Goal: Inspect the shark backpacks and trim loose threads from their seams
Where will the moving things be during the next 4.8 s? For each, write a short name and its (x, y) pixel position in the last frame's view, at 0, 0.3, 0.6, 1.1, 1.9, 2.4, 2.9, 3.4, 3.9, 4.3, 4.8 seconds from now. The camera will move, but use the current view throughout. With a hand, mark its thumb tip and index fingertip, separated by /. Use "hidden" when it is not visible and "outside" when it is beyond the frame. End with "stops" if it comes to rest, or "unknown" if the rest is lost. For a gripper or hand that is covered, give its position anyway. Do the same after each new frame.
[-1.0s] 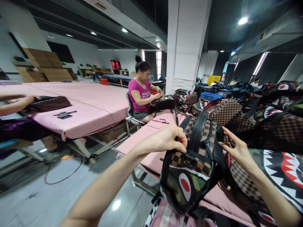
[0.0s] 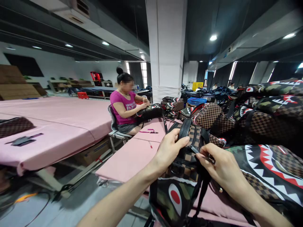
checkered camo shark backpack: (181, 177) (187, 175) (190, 169) (195, 161) (209, 171) (204, 177) (188, 170) (186, 169) (192, 174) (192, 182) (198, 182)
small black thread snips: (201, 154) (216, 138) (225, 144) (214, 153) (207, 141) (203, 134) (193, 127) (197, 126) (205, 134) (212, 142) (210, 135)
left hand: (191, 137)/(190, 135) (196, 141)/(195, 139) (178, 127)/(178, 125) (206, 162)/(203, 152) (199, 177)/(200, 149) (204, 180)/(209, 155) (177, 137)/(177, 134) (177, 130)/(174, 133) (182, 127)/(173, 135) (178, 130)/(170, 139) (192, 158)/(186, 155)
right hand: (200, 153)/(202, 157) (214, 136)/(214, 136) (221, 141)/(222, 143) (225, 150)/(220, 151) (231, 173)/(220, 168) (199, 140)/(189, 139) (187, 128)/(192, 137) (187, 128)/(192, 135) (195, 139)/(197, 142) (203, 150)/(203, 150) (201, 141)/(203, 148)

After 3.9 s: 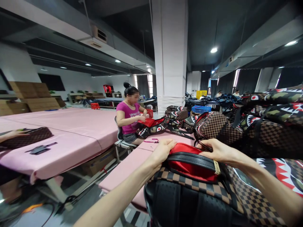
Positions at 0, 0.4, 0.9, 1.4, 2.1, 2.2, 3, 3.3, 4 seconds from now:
checkered camo shark backpack: (194, 192) (194, 202) (200, 203) (195, 206) (192, 203) (195, 204) (198, 187) (194, 180) (192, 182)
small black thread snips: (206, 147) (214, 156) (212, 149) (192, 147) (188, 147) (189, 147) (194, 132) (242, 147) (220, 163)
left hand: (183, 140)/(174, 148) (179, 143)/(171, 152) (191, 176)/(187, 171) unknown
right hand: (196, 153)/(199, 156) (206, 165)/(206, 164) (202, 156)/(205, 162) (189, 155)/(189, 157) (187, 156)/(186, 159) (188, 156)/(186, 159) (194, 134)/(194, 139) (224, 142)/(223, 152) (207, 165)/(202, 162)

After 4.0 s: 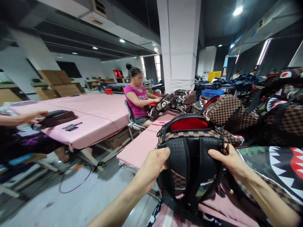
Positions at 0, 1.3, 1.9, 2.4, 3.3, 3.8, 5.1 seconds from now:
checkered camo shark backpack: (190, 165) (193, 190) (192, 182) (191, 182) (191, 185) stops
small black thread snips: (224, 149) (237, 141) (203, 180) (208, 178) (205, 187) stops
left hand: (173, 150)/(179, 160) (192, 139)/(195, 136) (189, 180)/(190, 177) (186, 180)/(182, 170) (200, 181)/(198, 188) stops
right hand: (209, 151)/(204, 147) (219, 144)/(223, 143) (193, 184)/(199, 185) (199, 179)/(208, 185) (206, 190)/(206, 185) (207, 189)/(207, 186) (209, 189)/(206, 186)

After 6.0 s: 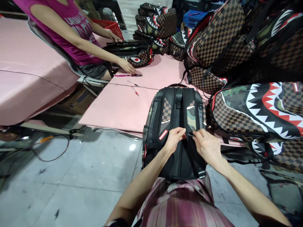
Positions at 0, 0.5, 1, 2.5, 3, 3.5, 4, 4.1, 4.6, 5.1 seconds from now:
small black thread snips: (192, 135) (200, 130) (200, 132) (193, 130) (184, 127) (182, 133) (185, 130) (199, 127) (205, 127) hidden
left hand: (187, 129)/(187, 132) (191, 136)/(187, 132) (164, 137)/(162, 130) (179, 119)/(181, 124) (178, 119)/(180, 122) (178, 120)/(179, 120) (177, 120)/(179, 122) (177, 122)/(179, 123) (175, 126)/(178, 126) (175, 126)/(177, 127)
right hand: (194, 136)/(193, 133) (192, 128)/(194, 133) (193, 132)/(198, 136) (190, 131)/(187, 129) (185, 132)/(185, 136) (186, 132)/(180, 131) (182, 129)/(184, 132) (188, 126)/(188, 130) (195, 125)/(195, 129) (183, 138)/(184, 143)

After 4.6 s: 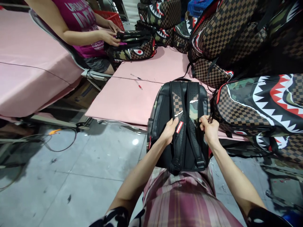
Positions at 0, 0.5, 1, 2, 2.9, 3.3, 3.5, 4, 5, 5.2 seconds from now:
small black thread snips: (210, 119) hidden hidden (201, 136) (197, 127) (195, 127) (194, 129) (201, 129) (196, 129) (195, 130)
left hand: (180, 117)/(182, 118) (179, 118)/(181, 119) (178, 156)/(177, 150) (178, 155)/(172, 148) (191, 132)/(189, 134) (190, 133)/(189, 134) (190, 134)/(189, 135) (186, 133)/(185, 126) (186, 132)/(187, 134) (183, 129)/(184, 133)
right hand: (200, 117)/(199, 121) (187, 130)/(188, 134) (211, 133)/(209, 136) (196, 137)/(197, 134) (199, 129)/(198, 125) (197, 128)/(194, 127) (195, 129)/(194, 128) (200, 128)/(196, 127) (198, 133)/(197, 128) (199, 132)/(197, 127)

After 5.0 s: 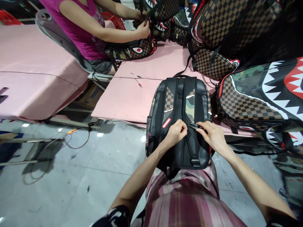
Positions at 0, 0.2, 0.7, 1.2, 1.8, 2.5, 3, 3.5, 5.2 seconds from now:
checkered camo shark backpack: (179, 123) (179, 123) (179, 124) (179, 123) (179, 123) (179, 123) (179, 124) (176, 128) (190, 102)
small black thread snips: (195, 126) (194, 127) (199, 128) (196, 128) (193, 128) (215, 120) (198, 136) (199, 137) (239, 74)
left hand: (185, 129)/(186, 131) (182, 126)/(183, 130) (188, 130)/(190, 129) (187, 129)/(189, 131) (184, 128)/(186, 131) (177, 138)/(176, 149) (174, 156)/(172, 157) (175, 164)/(169, 160) (204, 54)/(204, 63)
right hand: (197, 130)/(196, 124) (198, 129)/(197, 124) (203, 130)/(203, 126) (198, 130)/(198, 127) (195, 129)/(194, 126) (211, 126)/(213, 120) (191, 140)/(196, 142) (192, 146)/(195, 142) (240, 69)/(239, 71)

